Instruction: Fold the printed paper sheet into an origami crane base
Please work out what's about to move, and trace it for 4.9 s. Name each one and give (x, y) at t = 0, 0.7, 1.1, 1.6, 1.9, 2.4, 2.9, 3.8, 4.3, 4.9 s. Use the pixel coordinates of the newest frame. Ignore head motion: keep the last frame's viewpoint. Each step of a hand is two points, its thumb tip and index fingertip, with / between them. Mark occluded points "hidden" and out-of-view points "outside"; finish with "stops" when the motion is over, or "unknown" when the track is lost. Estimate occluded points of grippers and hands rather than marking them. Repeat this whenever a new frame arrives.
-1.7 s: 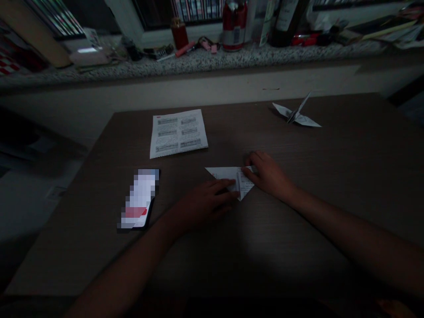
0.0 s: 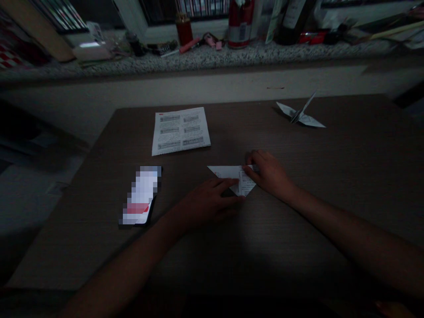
left hand: (234, 212)/(244, 201) (239, 220)/(248, 196) (237, 218)/(247, 197) (235, 216)/(247, 201) (236, 217)/(247, 200) (235, 218)/(247, 200) (237, 219)/(247, 201) (236, 222)/(248, 201) (235, 221)/(247, 201) (236, 207)/(242, 186)
right hand: (246, 167)/(248, 167) (250, 176)/(244, 161) (251, 215)/(243, 183) (260, 202)/(251, 174) (271, 188)/(265, 161) (247, 202)/(237, 174) (251, 185)/(243, 163) (254, 179)/(242, 159) (268, 163)/(259, 145) (270, 179)/(251, 172)

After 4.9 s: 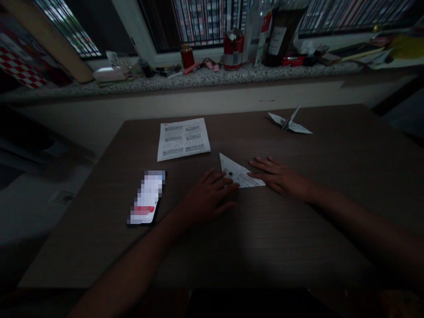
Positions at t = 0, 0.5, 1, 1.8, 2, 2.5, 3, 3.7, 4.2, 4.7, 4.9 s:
left hand: (235, 205)/(240, 186) (233, 196)/(232, 180) (235, 202)/(234, 181) (234, 197)/(237, 182) (234, 197)/(238, 183) (235, 195)/(238, 184) (236, 198)/(238, 184) (235, 192)/(238, 185) (235, 191)/(237, 185) (228, 183)/(229, 180) (227, 181)/(229, 178)
right hand: (266, 180)/(248, 174) (256, 195)/(241, 189) (256, 189)/(245, 180) (255, 190)/(244, 182) (255, 190)/(246, 183) (256, 190)/(246, 186) (255, 190)/(246, 187) (255, 191)/(246, 186) (254, 188)/(247, 184) (258, 183)/(252, 168) (260, 187)/(254, 165)

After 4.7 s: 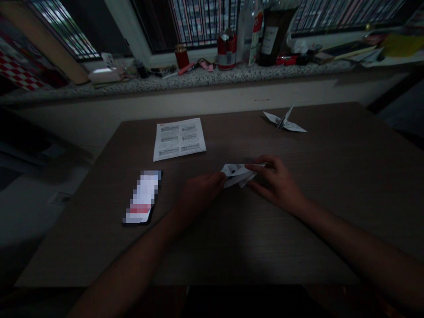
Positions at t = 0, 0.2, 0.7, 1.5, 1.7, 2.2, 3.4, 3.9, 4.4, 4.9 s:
folded printed origami paper: (236, 175) (237, 172) (239, 173) (236, 175) (235, 177) (235, 176) (234, 186) (235, 187) (239, 185) (241, 186)
left hand: (223, 182)/(224, 179) (222, 180)/(223, 177) (226, 182)/(229, 175) (223, 181)/(229, 178) (219, 179)/(225, 175) (218, 178)/(224, 171) (215, 188)/(228, 176) (226, 195)/(229, 180) (231, 196)/(236, 180) (230, 195)/(236, 181)
right hand: (252, 182)/(246, 166) (254, 185)/(247, 164) (244, 191)/(238, 181) (247, 187)/(240, 185) (248, 187)/(243, 184) (249, 184)/(242, 180) (256, 186)/(243, 183) (253, 191)/(242, 186) (249, 189)/(241, 177) (248, 191)/(238, 174)

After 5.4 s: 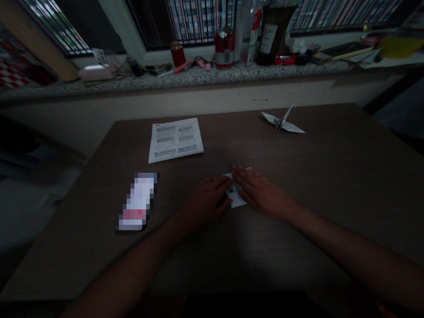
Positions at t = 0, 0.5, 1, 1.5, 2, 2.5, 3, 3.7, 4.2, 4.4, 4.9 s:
folded printed origami paper: (240, 187) (240, 187) (242, 184) (241, 175) (241, 175) (241, 175) (241, 175) (233, 180) (233, 185) stops
right hand: (240, 192)/(231, 174) (239, 195)/(232, 171) (242, 191)/(238, 166) (237, 205)/(230, 177) (237, 204)/(232, 175) (251, 190)/(250, 164) (251, 188)/(247, 166) (252, 188)/(245, 177) (254, 186)/(250, 180) (255, 188)/(248, 181) (258, 187)/(247, 182)

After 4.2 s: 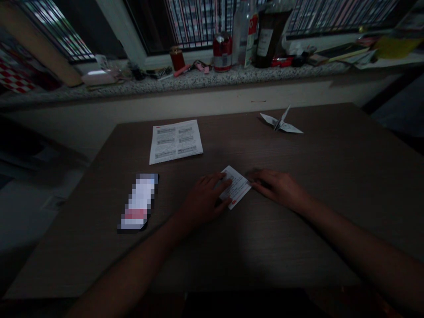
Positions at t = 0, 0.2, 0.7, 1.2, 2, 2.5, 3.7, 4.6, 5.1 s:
left hand: (230, 200)/(232, 182) (231, 201)/(233, 181) (229, 202)/(234, 181) (230, 204)/(235, 184) (229, 212)/(238, 205) (230, 219)/(239, 210) (234, 220)/(244, 199) stops
right hand: (252, 186)/(249, 180) (254, 187)/(247, 181) (257, 187)/(246, 182) (250, 183)/(243, 179) (239, 176)/(240, 177) (241, 179)/(241, 177) (241, 174)/(243, 177) stops

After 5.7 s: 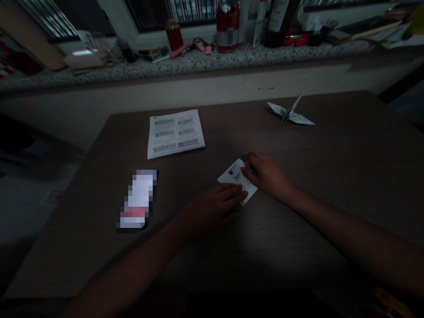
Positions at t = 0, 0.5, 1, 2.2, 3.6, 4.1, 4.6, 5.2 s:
left hand: (240, 216)/(248, 197) (238, 213)/(248, 197) (237, 207)/(247, 194) (234, 205)/(245, 194) (235, 219)/(246, 205) (234, 218)/(245, 205) (236, 217)/(245, 206) (236, 217)/(247, 197)
right hand: (243, 169)/(248, 171) (243, 168)/(247, 171) (258, 210)/(247, 203) (245, 174)/(244, 172) stops

